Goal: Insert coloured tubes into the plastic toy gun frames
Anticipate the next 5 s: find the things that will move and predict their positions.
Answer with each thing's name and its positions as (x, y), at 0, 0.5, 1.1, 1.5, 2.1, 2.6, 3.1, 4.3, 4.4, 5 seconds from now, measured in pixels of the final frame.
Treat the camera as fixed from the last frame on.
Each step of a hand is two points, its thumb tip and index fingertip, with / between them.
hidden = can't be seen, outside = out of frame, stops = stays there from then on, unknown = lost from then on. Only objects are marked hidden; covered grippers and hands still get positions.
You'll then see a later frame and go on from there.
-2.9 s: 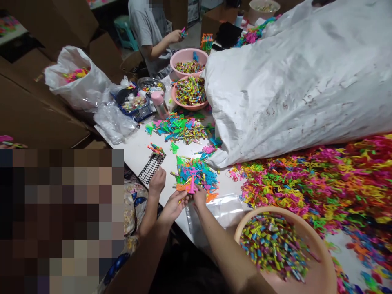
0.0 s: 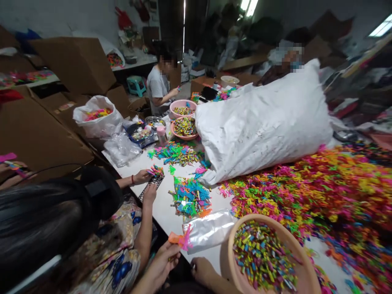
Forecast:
orange and pink toy gun bunch: (181, 239) (165, 267) (166, 249) (187, 195) (223, 186) (311, 134) (339, 120) (269, 5) (263, 17) (256, 30)
blue and green toy gun bunch: hidden hidden hidden (213, 176) (282, 191) outside outside outside outside outside
left hand: (181, 245)/(179, 243) (164, 279)/(159, 273) (160, 181)/(163, 180) (188, 197)/(190, 200) (230, 199)/(231, 199) (333, 156)/(301, 145) (367, 148)/(334, 144) (265, 31)/(250, 31) (262, 38)/(247, 40) (257, 51)/(244, 52)
right hand: (196, 270)/(190, 267) (187, 280)/(182, 274) (195, 191)/(199, 194) (210, 179)/(208, 185) (283, 209)/(264, 196) outside outside (383, 15)/(366, 33) outside/(374, 30) (391, 10)/(376, 28)

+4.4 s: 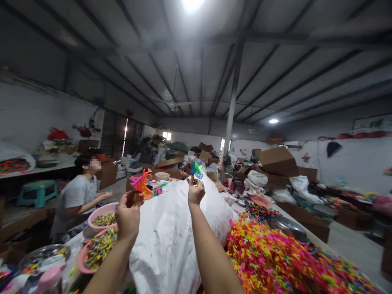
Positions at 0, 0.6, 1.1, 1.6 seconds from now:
orange and pink toy gun bunch: (141, 184) (139, 189) (134, 173) (125, 174)
blue and green toy gun bunch: (197, 170) (196, 167) (204, 227) (216, 229)
left hand: (142, 194)/(137, 190) (140, 200)/(136, 197) (132, 179)/(131, 177) (130, 179)/(134, 181)
right hand: (190, 176)/(191, 179) (192, 174)/(194, 176) (185, 243)/(189, 240) (199, 247)/(203, 244)

